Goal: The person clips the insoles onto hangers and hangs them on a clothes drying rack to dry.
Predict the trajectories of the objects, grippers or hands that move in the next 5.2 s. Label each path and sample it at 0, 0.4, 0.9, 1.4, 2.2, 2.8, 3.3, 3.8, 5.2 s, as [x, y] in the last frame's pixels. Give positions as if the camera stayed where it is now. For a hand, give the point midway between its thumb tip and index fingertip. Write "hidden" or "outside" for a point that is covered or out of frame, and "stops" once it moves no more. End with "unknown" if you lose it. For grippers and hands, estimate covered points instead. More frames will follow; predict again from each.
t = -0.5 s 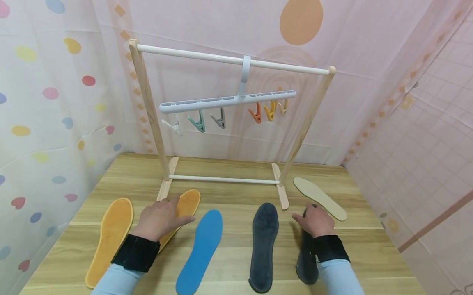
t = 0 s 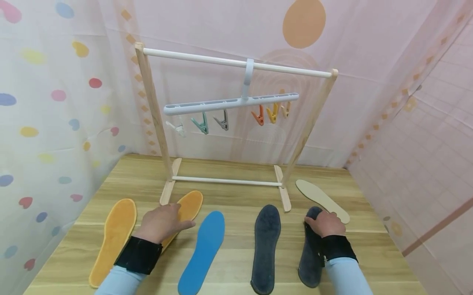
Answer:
right hand: [302, 218] [302, 222] [303, 223] [303, 222] [306, 220] [305, 217] [305, 217] [307, 213] [303, 206]

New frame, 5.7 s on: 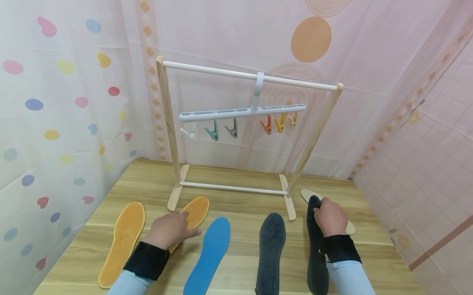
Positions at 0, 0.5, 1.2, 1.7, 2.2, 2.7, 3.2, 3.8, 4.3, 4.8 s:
dark gray insole: [316, 244] [314, 242] [310, 232] [304, 224] [298, 218] [289, 214] [285, 208] [277, 206] [271, 206] [264, 205]
left hand: [184, 223] [185, 223] [184, 223] [185, 222] [183, 221] [184, 218] [184, 213] [182, 204] [181, 196] [180, 186]
right hand: [307, 209] [305, 205] [302, 196] [297, 191] [292, 188] [285, 186] [281, 183] [272, 180] [265, 181] [258, 180]

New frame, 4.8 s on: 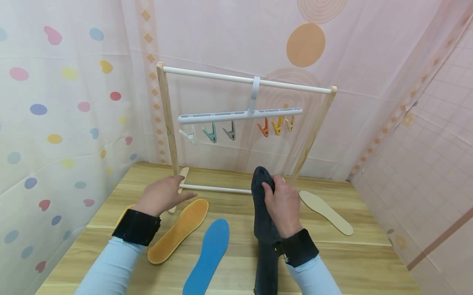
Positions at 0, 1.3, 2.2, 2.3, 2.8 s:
dark gray insole: [262, 205] [249, 203] [244, 201] [244, 201] [238, 201]
left hand: [180, 187] [174, 150] [179, 137] stops
right hand: [255, 180] [241, 179] [234, 177] [234, 177] [229, 177]

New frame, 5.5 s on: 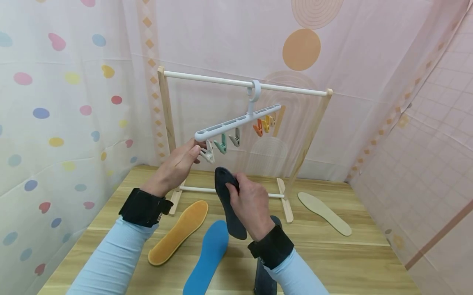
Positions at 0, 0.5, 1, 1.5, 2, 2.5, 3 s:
dark gray insole: [230, 204] [227, 205] [223, 204] [222, 205] [219, 206] [215, 204] [213, 201]
right hand: [218, 182] [216, 182] [213, 181] [212, 182] [210, 183] [206, 180] [204, 176]

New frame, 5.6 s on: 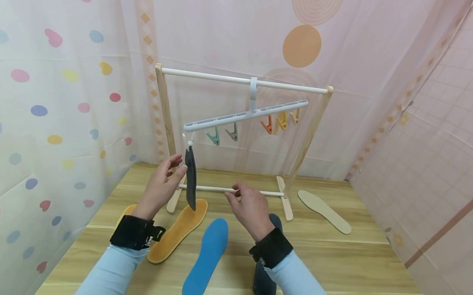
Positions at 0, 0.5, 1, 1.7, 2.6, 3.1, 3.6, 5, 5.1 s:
left hand: [174, 160] [181, 175] [188, 184] [192, 190] [189, 193] [188, 199] [182, 206] [186, 216] [185, 216]
right hand: [218, 192] [226, 198] [231, 200] [245, 199] [255, 202] [266, 204] [274, 209] [306, 213] [308, 212]

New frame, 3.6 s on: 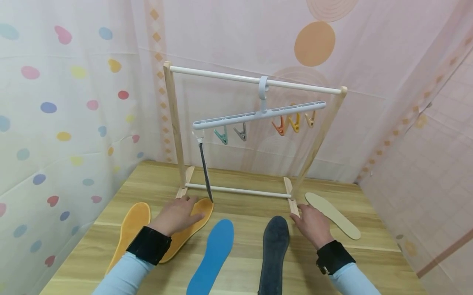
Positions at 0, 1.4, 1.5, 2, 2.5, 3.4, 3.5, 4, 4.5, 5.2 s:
beige insole: [333, 215] [333, 215] [333, 215] [333, 215] [326, 208] [325, 207] [325, 206] [325, 210] stops
left hand: [191, 208] [195, 217] [194, 218] [193, 220] [193, 221] [195, 224] [195, 224] [197, 224] stops
right hand: [283, 210] [317, 214] [318, 214] [322, 213] [323, 211] [318, 212] stops

